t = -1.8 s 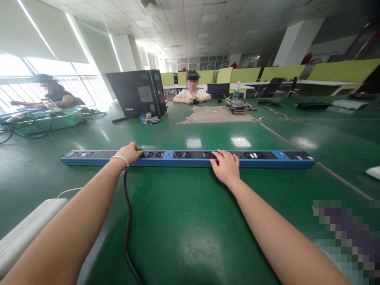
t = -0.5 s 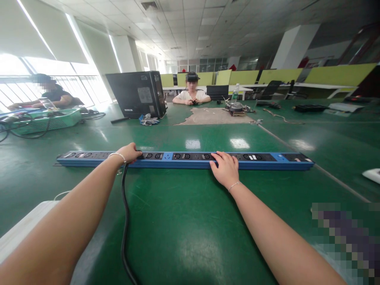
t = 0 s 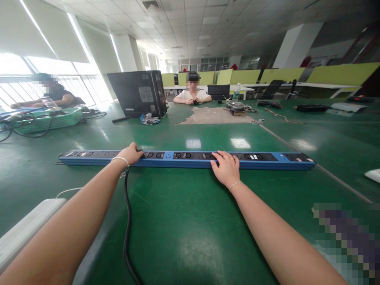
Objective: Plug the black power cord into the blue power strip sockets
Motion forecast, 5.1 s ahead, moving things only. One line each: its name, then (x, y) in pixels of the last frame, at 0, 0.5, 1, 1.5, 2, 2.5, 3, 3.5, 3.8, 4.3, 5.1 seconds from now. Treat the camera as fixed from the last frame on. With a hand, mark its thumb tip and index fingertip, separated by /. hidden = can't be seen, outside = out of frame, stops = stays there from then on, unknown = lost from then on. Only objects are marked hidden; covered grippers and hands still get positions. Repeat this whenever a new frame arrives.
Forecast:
black power cord with plug: (138, 150) (138, 149) (138, 150) (139, 149) (138, 150) (136, 150) (146, 142) (165, 151) stops
left hand: (143, 152)/(138, 151) (143, 152)/(138, 152) (142, 152)/(137, 151) (143, 151)/(138, 151) (142, 151)/(137, 152) (142, 151)/(136, 153) (147, 139)/(143, 145) (167, 151)/(164, 157) (167, 152)/(165, 158) (169, 151)/(164, 154) (171, 152)/(166, 149)

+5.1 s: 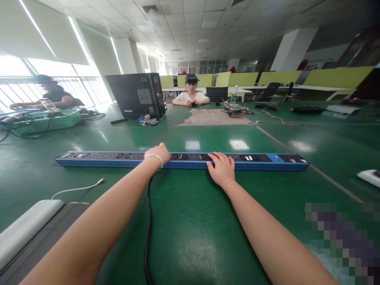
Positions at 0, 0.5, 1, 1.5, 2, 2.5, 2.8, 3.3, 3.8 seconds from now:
black power cord with plug: (163, 154) (163, 154) (163, 153) (162, 156) (163, 155) (163, 155) (173, 136) (190, 152) (191, 151)
left hand: (168, 153)/(163, 150) (168, 153)/(163, 151) (167, 153)/(163, 151) (168, 153)/(164, 154) (169, 153)/(165, 154) (168, 153)/(165, 155) (171, 136)/(171, 139) (192, 152)/(191, 158) (196, 151)/(193, 158)

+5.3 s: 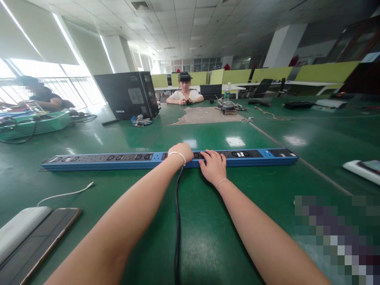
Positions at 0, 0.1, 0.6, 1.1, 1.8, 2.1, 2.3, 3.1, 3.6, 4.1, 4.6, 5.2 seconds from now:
black power cord with plug: hidden (187, 154) (186, 161) (184, 159) (186, 156) (187, 156) (189, 152) (230, 150) (228, 151) (229, 155) stops
right hand: (201, 160)/(200, 154) (201, 160)/(201, 154) (186, 170)/(183, 154) (183, 158)/(182, 152) (184, 157)/(186, 148) (184, 156)/(185, 151) (186, 151)/(188, 147) (230, 147)/(229, 144) (226, 149)/(224, 146) (224, 154)/(223, 148) (224, 154)/(223, 147) (225, 153)/(226, 148)

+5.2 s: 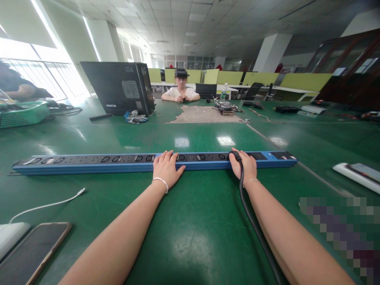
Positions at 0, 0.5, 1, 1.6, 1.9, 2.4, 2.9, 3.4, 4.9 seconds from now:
black power cord with plug: (236, 156) (236, 156) (236, 155) (254, 148) (268, 152) (263, 153) stops
right hand: (232, 155)/(231, 150) (231, 156)/(232, 150) (232, 155)/(231, 151) (256, 148)/(253, 146) (269, 150)/(270, 154) (263, 151)/(266, 153) (261, 153)/(264, 154) stops

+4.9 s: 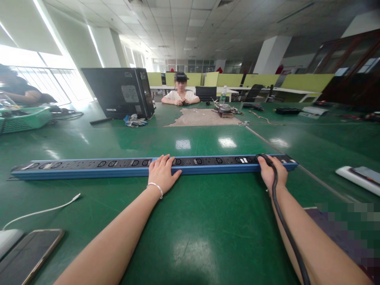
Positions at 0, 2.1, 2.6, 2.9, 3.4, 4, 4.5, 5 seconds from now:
black power cord with plug: (263, 158) (271, 158) (270, 158) (270, 158) (269, 158) (269, 155) (262, 156) (260, 157)
right hand: (260, 158)/(261, 157) (271, 158)/(274, 158) (275, 158)/(275, 154) (273, 160)/(275, 157) (273, 160)/(273, 157) (274, 156)/(275, 154) (267, 156)/(269, 151) (263, 156)/(263, 152)

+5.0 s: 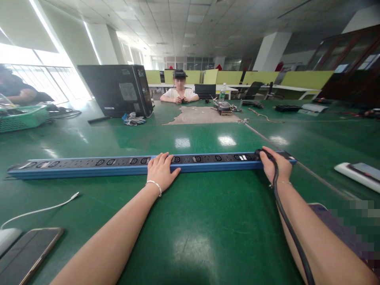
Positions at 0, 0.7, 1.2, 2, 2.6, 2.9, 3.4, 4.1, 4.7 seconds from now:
black power cord with plug: (259, 154) (260, 154) (261, 154) (261, 154) (260, 155) (260, 155) (267, 150) (239, 154) (232, 154)
right hand: (262, 153)/(262, 149) (261, 155)/(262, 150) (261, 157)/(263, 151) (261, 157)/(263, 151) (261, 158)/(263, 152) (260, 156)/(262, 155) (273, 152)/(272, 152) (244, 152)/(242, 148) (234, 154)/(233, 149)

